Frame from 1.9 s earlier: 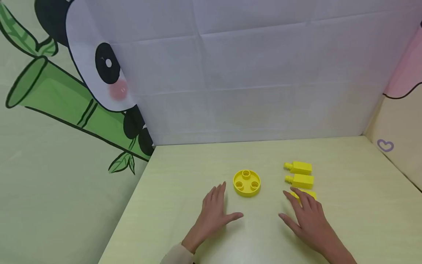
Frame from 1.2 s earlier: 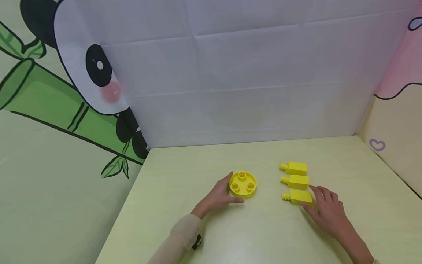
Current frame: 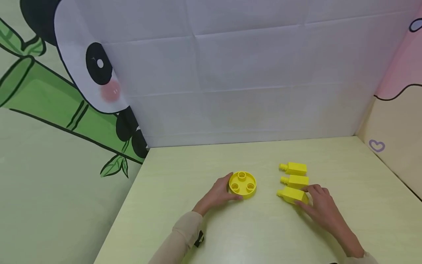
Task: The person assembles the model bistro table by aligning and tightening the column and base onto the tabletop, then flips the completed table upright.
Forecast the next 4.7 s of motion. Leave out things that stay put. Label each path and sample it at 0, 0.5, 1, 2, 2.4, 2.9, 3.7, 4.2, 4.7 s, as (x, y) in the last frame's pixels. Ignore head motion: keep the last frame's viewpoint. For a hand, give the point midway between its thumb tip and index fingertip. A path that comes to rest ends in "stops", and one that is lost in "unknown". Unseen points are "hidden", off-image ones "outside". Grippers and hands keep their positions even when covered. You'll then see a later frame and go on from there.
yellow toy table leg: (293, 195) (266, 182) (256, 180) (254, 181) (252, 182) (251, 182) (247, 180) stops
right hand: (291, 196) (263, 183) (249, 179) (248, 181) (246, 180) (246, 182) (245, 183) (240, 179) (240, 177)

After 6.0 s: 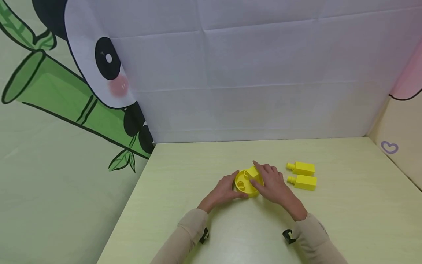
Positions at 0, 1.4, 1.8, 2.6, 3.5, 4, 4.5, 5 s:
yellow toy table leg: (253, 175) (259, 176) (261, 177) (261, 179) stops
yellow toy table leg: (304, 182) (304, 182) (304, 182) (304, 182) (304, 182) (303, 182) (291, 173) (264, 162)
right hand: (246, 171) (253, 173) (254, 177) (256, 179) (282, 176) (305, 183) (290, 172) (261, 159)

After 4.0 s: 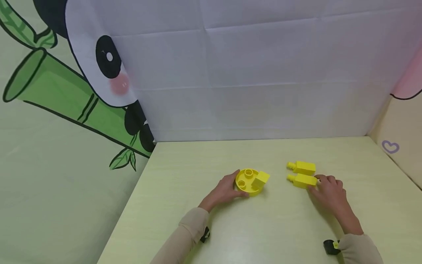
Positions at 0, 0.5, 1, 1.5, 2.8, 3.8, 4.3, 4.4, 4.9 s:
yellow toy table leg: (304, 181) (293, 173) (266, 161) (254, 166) (249, 164) (250, 166) (248, 166) stops
right hand: (306, 182) (290, 172) (261, 158) (248, 162) (246, 159) (247, 166) (244, 167) stops

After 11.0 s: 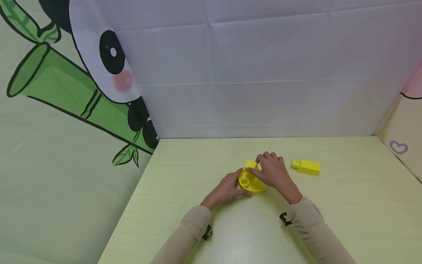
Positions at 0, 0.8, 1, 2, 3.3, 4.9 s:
right hand: (247, 168) (244, 163) (243, 163) (244, 161) (247, 158) (303, 161)

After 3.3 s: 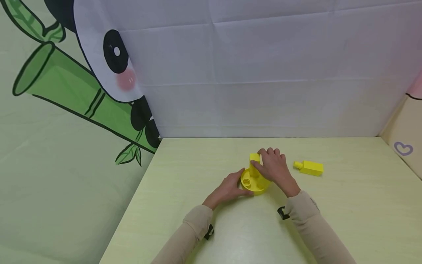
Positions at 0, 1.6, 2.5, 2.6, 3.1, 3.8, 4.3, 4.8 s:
yellow toy table leg: (311, 168) (309, 168) (299, 161) (290, 158) (256, 169) (247, 170) stops
right hand: (249, 158) (306, 162) (293, 158) (286, 155) (250, 167) (239, 169) stops

